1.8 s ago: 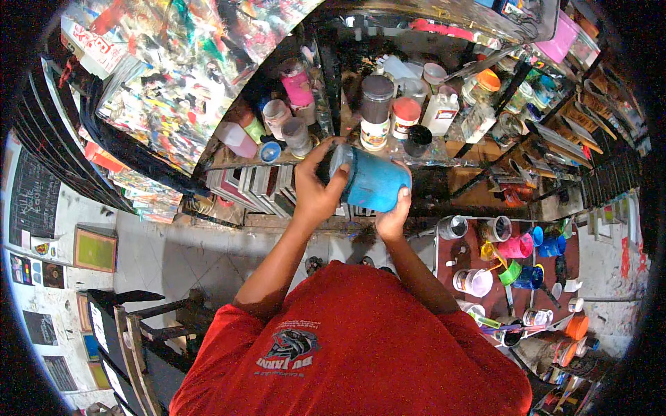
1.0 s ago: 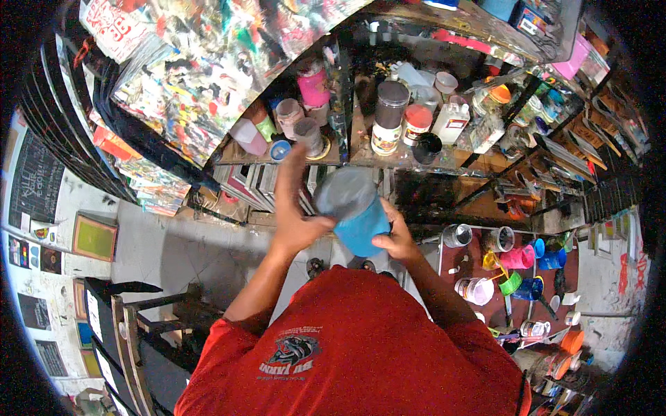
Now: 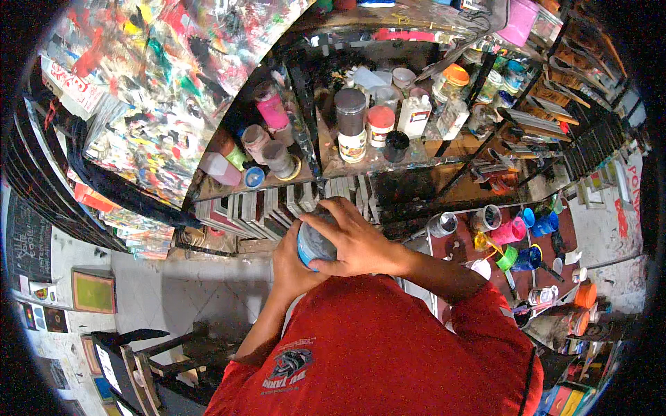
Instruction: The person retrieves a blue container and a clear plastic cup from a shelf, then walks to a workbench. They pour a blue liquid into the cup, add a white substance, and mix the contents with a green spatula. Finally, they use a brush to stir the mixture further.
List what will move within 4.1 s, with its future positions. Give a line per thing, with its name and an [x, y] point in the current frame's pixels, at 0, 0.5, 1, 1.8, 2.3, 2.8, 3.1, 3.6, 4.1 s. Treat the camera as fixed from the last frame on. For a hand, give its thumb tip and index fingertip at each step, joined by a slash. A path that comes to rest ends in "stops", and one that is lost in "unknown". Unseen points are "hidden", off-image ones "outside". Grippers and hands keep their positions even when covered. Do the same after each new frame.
blue plastic ink jar: [310, 245] [301, 214] [318, 219] [291, 273] [222, 336] [252, 413] outside outside outside
clear round lid with blue stains: [321, 239] [314, 186] [336, 196] [304, 240] [216, 313] [225, 401] outside outside outside
left hand: [332, 262]/[301, 218] [283, 233]/[285, 208] [288, 215]/[312, 204] [257, 259]/[291, 236] [214, 344]/[214, 316] outside/[244, 388] outside outside outside
right hand: [314, 264]/[305, 214] [307, 196]/[315, 156] [331, 209]/[326, 170] [314, 283]/[268, 266] [219, 347]/[185, 316] [248, 407]/outside outside outside outside

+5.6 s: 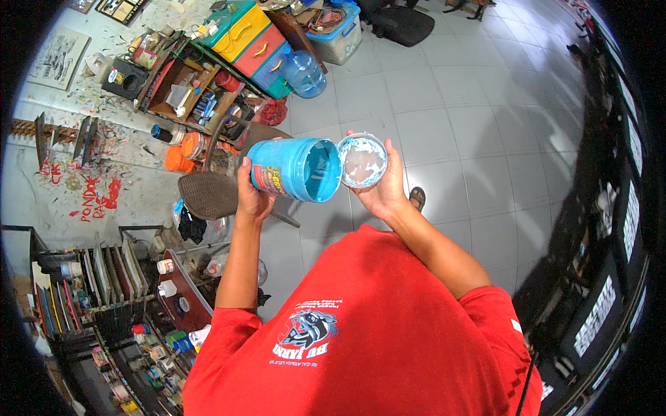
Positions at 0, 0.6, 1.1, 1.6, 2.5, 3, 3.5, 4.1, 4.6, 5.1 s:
blue plastic ink jar: [295, 170] [318, 94] [320, 86] [315, 76] [238, 51] [219, 28] [225, 34] [216, 58] [214, 56] [216, 50]
clear round lid with blue stains: [361, 161] [381, 86] [382, 78] [368, 76] [279, 47] [245, 19] [238, 24] [228, 48] [225, 46] [229, 41]
left hand: [243, 154]/[278, 142] [265, 82]/[296, 78] [270, 81]/[298, 75] [287, 83]/[311, 67] [230, 61]/[238, 45] [215, 34]/[224, 22] [213, 42]/[218, 38] [199, 67]/[206, 62] [195, 66]/[204, 60] [198, 59]/[207, 52]
right hand: [389, 138]/[348, 133] [400, 67]/[366, 66] [400, 59]/[369, 62] [383, 56]/[355, 63] [285, 34]/[285, 38] [247, 13]/[248, 12] [240, 15]/[240, 15] [234, 18]/[237, 13] [238, 12]/[241, 11] [244, 4]/[248, 3]

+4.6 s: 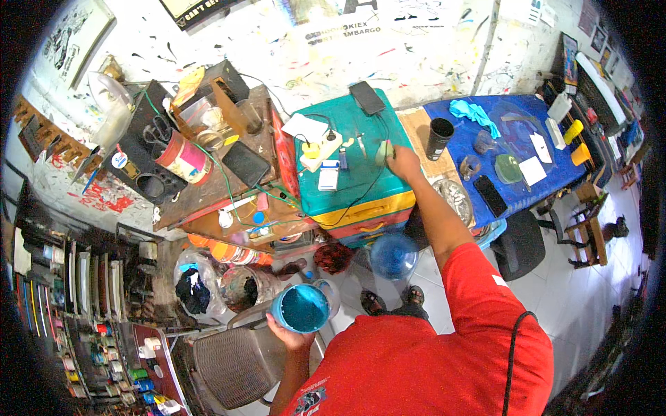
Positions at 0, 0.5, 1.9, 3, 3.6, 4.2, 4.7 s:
blue plastic ink jar: [302, 309] [312, 292] [430, 285] [290, 284] [273, 294] [348, 245] [562, 268]
clear round lid with blue stains: [328, 298] [340, 287] [455, 279] [322, 268] [303, 281] [385, 245] [572, 287]
small green squeegee with pink edge: [384, 154] [404, 159] [480, 290] [416, 166] [422, 168] [482, 194] [597, 323]
left hand: [265, 313]/[284, 291] [274, 296]/[296, 275] [389, 268]/[423, 253] [291, 273]/[299, 260] [265, 284]/[276, 269] [319, 235]/[346, 222] [552, 243]/[568, 248]
right hand: [389, 158]/[393, 152] [407, 158]/[414, 154] [485, 298]/[482, 295] [429, 178]/[428, 173] [436, 179]/[434, 175] [486, 206]/[482, 200] [588, 327]/[590, 321]

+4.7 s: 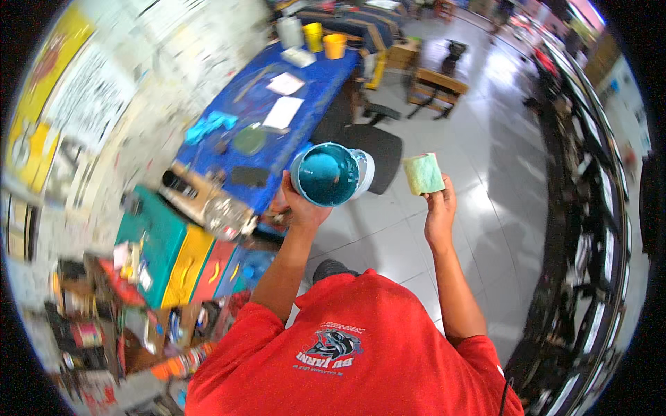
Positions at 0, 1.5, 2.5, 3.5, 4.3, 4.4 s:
blue plastic ink jar: [325, 175] [467, 53] [477, 25] [484, 3] [497, 10] [499, 11]
clear round lid with blue stains: [363, 173] [478, 62] [486, 33] [489, 9] [502, 16] [504, 16]
small green squeegee with pink edge: [424, 175] [527, 65] [513, 28] [508, 17] [522, 21] [523, 22]
left hand: [283, 172]/[308, 155] [458, 45]/[464, 47] [472, 21]/[476, 25] outside/[484, 3] [495, 7]/[499, 10] [497, 8]/[501, 11]
right hand: [431, 183]/[427, 176] [520, 79]/[514, 79] [513, 34]/[507, 34] [508, 25]/[505, 25] [524, 30]/[522, 30] [525, 31]/[522, 31]

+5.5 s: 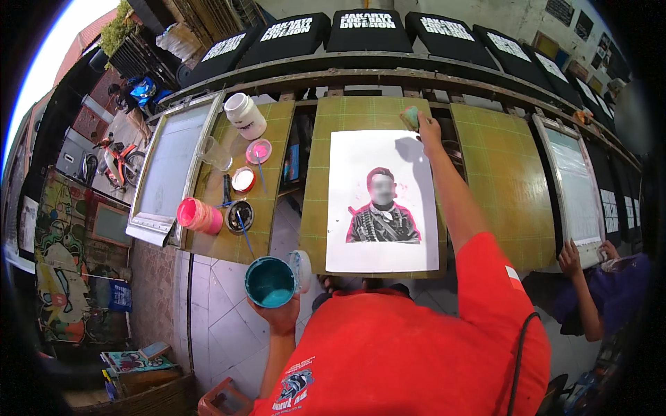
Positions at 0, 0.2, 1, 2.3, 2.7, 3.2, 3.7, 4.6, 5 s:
blue plastic ink jar: [271, 283] [272, 269] [280, 229] [303, 215] [337, 222] [292, 199] [297, 196] [300, 176] [290, 158]
clear round lid with blue stains: [301, 271] [303, 258] [310, 229] [333, 222] [371, 228] [483, 219] [489, 229] stops
left hand: [251, 292]/[265, 269] [290, 272]/[269, 259] [255, 235]/[275, 217] [278, 217]/[304, 204] [308, 213]/[339, 207] [267, 206]/[302, 196] [277, 206]/[304, 192] [288, 199]/[294, 184] [293, 178]/[287, 166]
right hand: [420, 113]/[423, 119] [410, 105]/[419, 110] [448, 177]/[447, 179] [396, 245]/[411, 222] [356, 254]/[380, 199] [468, 226]/[500, 215] [476, 238]/[509, 232] stops

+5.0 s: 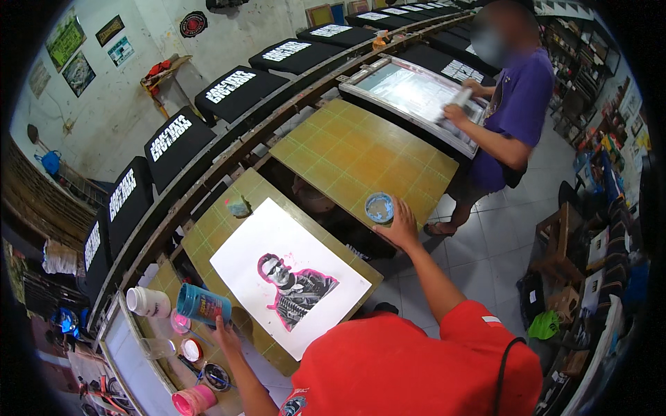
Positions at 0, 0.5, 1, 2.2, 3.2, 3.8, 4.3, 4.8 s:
blue plastic ink jar: [204, 306] [194, 281] [198, 283] [213, 273] [206, 277] [200, 251] [204, 260] [204, 260]
clear round lid with blue stains: [380, 208] [382, 208] [382, 209] [392, 200] [383, 208] [392, 257] [366, 297] [379, 332]
left hand: [220, 318]/[209, 312] [212, 291]/[195, 287] [215, 288]/[198, 285] [234, 282]/[204, 279] [226, 286]/[205, 280] [220, 259]/[197, 253] [240, 289]/[248, 276] [350, 316]/[382, 311]
right hand: [375, 227]/[394, 196] [377, 227]/[396, 196] [379, 228]/[396, 196] [398, 207]/[413, 183] [380, 225]/[396, 193] [387, 280]/[407, 239] [370, 326]/[374, 274] [385, 354]/[388, 320]

